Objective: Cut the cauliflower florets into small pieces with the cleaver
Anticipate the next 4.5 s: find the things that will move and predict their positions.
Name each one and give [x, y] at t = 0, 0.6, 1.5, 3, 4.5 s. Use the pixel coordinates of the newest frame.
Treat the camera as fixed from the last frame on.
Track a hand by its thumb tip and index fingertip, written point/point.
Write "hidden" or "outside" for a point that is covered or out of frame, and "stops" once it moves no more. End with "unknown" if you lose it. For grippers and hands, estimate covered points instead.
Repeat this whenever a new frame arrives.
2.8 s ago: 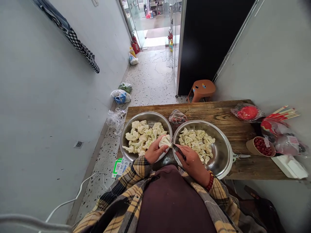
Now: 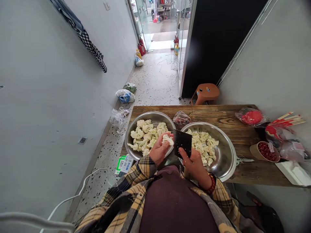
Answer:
cleaver with wooden handle: [183, 145] [174, 144] [176, 147] [182, 144] [157, 143]
left hand: [170, 142]/[170, 134] [165, 145]/[166, 136] [171, 150]/[173, 144] [157, 133]/[161, 133] [154, 146]/[155, 146]
right hand: [180, 149]/[181, 156] [171, 149]/[168, 147] [176, 150]/[176, 153] [178, 147]/[179, 150] [154, 147]/[152, 144]

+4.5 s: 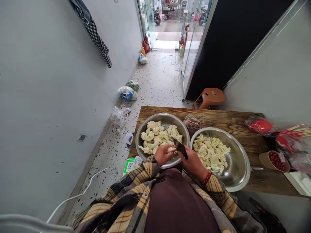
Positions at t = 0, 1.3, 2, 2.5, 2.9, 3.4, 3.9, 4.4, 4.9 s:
cleaver with wooden handle: [180, 148] [224, 160] [202, 150] [196, 151] [185, 149] [180, 146] [172, 144] [175, 139] [169, 145]
large cauliflower chunk: hidden hidden [162, 151] [162, 151] [162, 151] [162, 150] [163, 150] [166, 146] [165, 148]
left hand: [174, 151]/[175, 150] [182, 137]/[182, 133] [154, 146]/[154, 144] [150, 134]/[153, 134] [165, 137]/[162, 139] [160, 157]/[158, 142] [165, 145]/[161, 138] [165, 146]/[163, 139] [165, 145]/[163, 142]
right hand: [179, 152]/[175, 149] [216, 156]/[211, 158] [195, 151]/[191, 152] [188, 152]/[185, 154] [181, 156]/[182, 157] [180, 153]/[180, 158] [177, 150]/[174, 151] [178, 147]/[176, 143] [175, 151]/[173, 149]

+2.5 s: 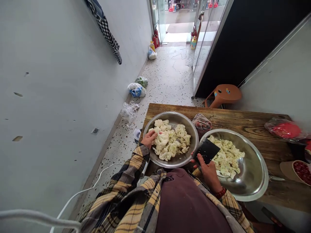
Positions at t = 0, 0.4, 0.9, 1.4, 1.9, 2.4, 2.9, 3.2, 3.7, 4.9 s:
cleaver with wooden handle: [206, 154] [193, 151] [188, 147] [180, 144] [183, 139] [177, 145] [173, 141] [169, 136] [199, 135] [189, 132]
large cauliflower chunk: [168, 151] [168, 151] [169, 150] [170, 149] [173, 145] [172, 147] [171, 148] [171, 149] [172, 144] [179, 151]
left hand: [158, 133]/[161, 133] [172, 137]/[169, 138] [167, 156]/[165, 140] [172, 144]/[168, 137] [172, 146]/[170, 138] [172, 144]/[170, 141] [170, 145]/[168, 141] [171, 147]/[170, 142] [170, 149]/[171, 138] [178, 160]/[181, 149]
right hand: [197, 155]/[193, 156] [189, 158]/[189, 159] [188, 155]/[188, 159] [185, 151]/[182, 151] [186, 148]/[184, 144] [182, 152]/[180, 149] [178, 147]/[178, 146] [174, 142]/[174, 142] [191, 140]/[190, 142] [185, 135]/[184, 138]

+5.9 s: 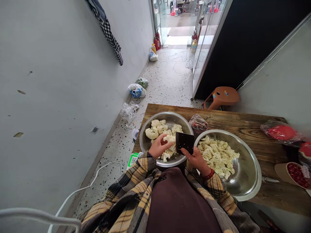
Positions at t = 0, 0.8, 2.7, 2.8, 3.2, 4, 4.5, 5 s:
cleaver with wooden handle: [185, 144] [198, 144] [238, 147] [232, 146] [223, 144] [225, 146] [234, 151] [221, 144]
large cauliflower chunk: [168, 150] [163, 136] hidden hidden hidden hidden hidden hidden
fan-shaped cauliflower floret: [171, 138] [184, 142] [220, 142] [217, 141] [201, 140] [211, 144] [221, 149] [194, 140]
left hand: [173, 144]/[170, 137] [169, 138]/[166, 131] [209, 140]/[208, 140] [211, 143]/[208, 141] [197, 140]/[195, 142] [193, 144]/[195, 147] [217, 153]/[219, 146] [194, 139]/[188, 141]
right hand: [182, 150]/[181, 148] [195, 144]/[193, 144] [228, 149]/[221, 142] [225, 148]/[218, 141] [220, 145]/[213, 143] [226, 145]/[214, 142] [233, 150]/[220, 144] [218, 144]/[207, 140]

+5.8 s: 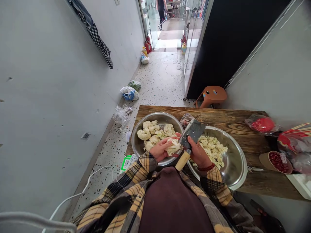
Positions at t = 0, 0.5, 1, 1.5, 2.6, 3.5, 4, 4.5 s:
cleaver with wooden handle: [191, 135] [187, 146] [183, 144] [180, 142] [204, 145] [191, 155] [195, 143] [208, 148]
fan-shaped cauliflower floret: [173, 146] [166, 138] [167, 138] [168, 138] [174, 138] [176, 143] stops
left hand: [173, 142]/[176, 139] [168, 140]/[168, 131] [169, 140]/[168, 132] [171, 142]/[169, 131] [177, 140]/[178, 135] [181, 148]/[181, 142] [180, 147]/[180, 138] [179, 148]/[180, 138]
right hand: [188, 137]/[182, 135] [182, 151]/[181, 156] unknown

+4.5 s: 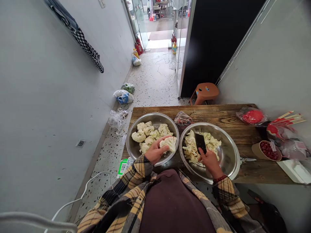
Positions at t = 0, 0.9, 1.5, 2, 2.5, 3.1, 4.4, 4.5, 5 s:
cleaver with wooden handle: [201, 144] [183, 153] [179, 147] [181, 140] [203, 142] [221, 147] [226, 151] stops
fan-shaped cauliflower floret: [168, 144] [168, 141] [166, 141] [168, 141] [167, 142] [188, 139] [205, 138] stops
left hand: [170, 147]/[172, 137] [170, 144]/[170, 135] [170, 143]/[169, 134] [171, 143]/[170, 134] [168, 140]/[170, 136] [190, 141]/[189, 135] [207, 141]/[205, 133] stops
right hand: [199, 148]/[198, 151] [180, 156]/[175, 147] [177, 150]/[175, 145] [177, 145]/[177, 148] [197, 144]/[196, 147] [219, 148]/[213, 151] [222, 154]/[209, 154] [223, 154]/[209, 154] [223, 151]/[215, 157]

